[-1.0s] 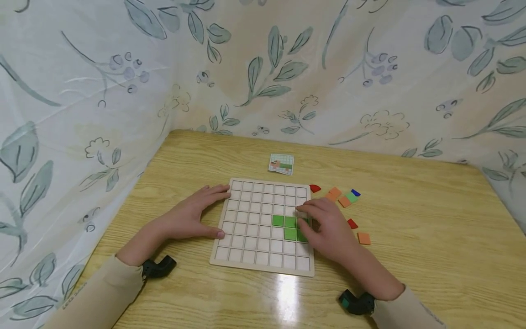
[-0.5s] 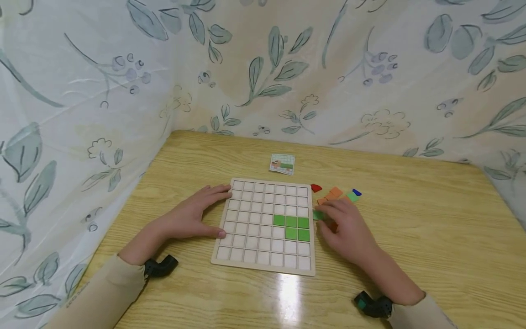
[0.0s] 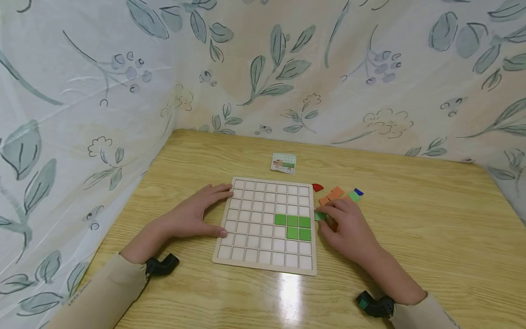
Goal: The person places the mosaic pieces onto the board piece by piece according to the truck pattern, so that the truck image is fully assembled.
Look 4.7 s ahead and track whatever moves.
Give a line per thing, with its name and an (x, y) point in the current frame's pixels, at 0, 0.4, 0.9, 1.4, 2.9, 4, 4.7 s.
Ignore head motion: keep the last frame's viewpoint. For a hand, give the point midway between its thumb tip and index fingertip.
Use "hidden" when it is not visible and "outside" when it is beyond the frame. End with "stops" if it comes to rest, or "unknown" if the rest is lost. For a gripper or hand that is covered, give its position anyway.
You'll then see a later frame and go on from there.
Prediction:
light green square tile: (320, 217) (321, 218) (316, 216) (300, 223) (280, 230) stops
right hand: (321, 218) (321, 218) (318, 217) (300, 226) (280, 233) (301, 234) (334, 245)

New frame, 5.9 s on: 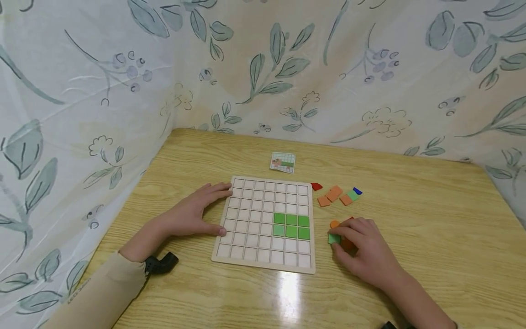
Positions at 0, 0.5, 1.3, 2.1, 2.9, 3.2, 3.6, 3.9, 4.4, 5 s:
light green square tile: (334, 239) (333, 237) (301, 226) (275, 227) (266, 228) stops
right hand: (334, 241) (333, 240) (301, 230) (275, 228) (266, 231) (266, 231) (270, 228) (279, 223) (310, 211) (345, 201)

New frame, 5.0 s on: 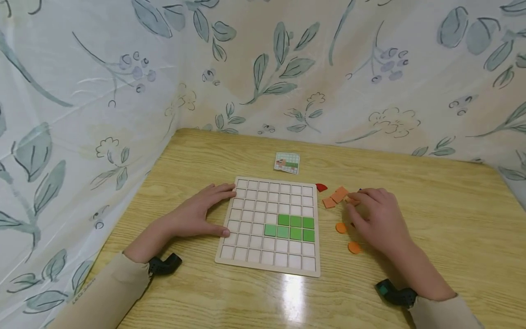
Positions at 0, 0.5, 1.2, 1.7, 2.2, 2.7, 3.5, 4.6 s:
light green square tile: (359, 197) (358, 197) (360, 199) (360, 204) (358, 204) (348, 204) (297, 209) (271, 219)
right hand: (350, 203) (363, 201) (360, 203) (361, 205) (359, 205) (349, 207) (297, 212) (270, 222)

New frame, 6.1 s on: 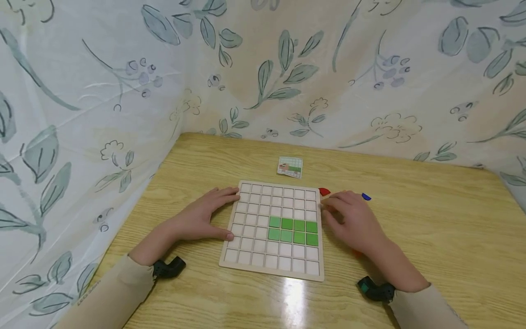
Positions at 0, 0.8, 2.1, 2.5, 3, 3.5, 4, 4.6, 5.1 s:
orange square tile: hidden (331, 207) (320, 210) (298, 221) (273, 227) (263, 232) stops
right hand: (325, 209) (331, 209) (318, 213) (298, 223) (270, 232) (261, 235) (260, 235) (262, 233) (282, 218)

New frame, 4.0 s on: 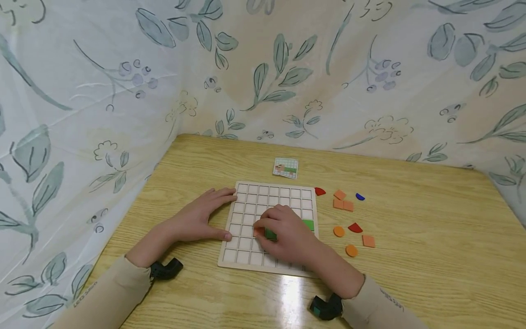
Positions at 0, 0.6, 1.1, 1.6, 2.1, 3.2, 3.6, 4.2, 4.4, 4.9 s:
orange square tile: (348, 207) (348, 207) (348, 207) (348, 207) hidden (345, 203) (344, 203) (324, 206) (315, 208) (282, 213)
right hand: (256, 234) (258, 232) (278, 217) (303, 210) (337, 204) (348, 205) (347, 204) (325, 207) (315, 210) (284, 215)

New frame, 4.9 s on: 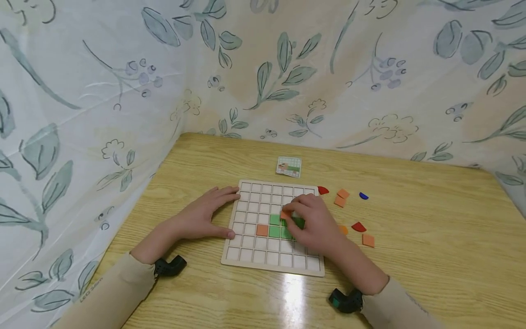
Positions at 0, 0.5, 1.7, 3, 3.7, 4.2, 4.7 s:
orange square tile: (285, 215) (270, 218) (263, 218) stops
right hand: (287, 217) (271, 219) (264, 221) (296, 210) (339, 203) stops

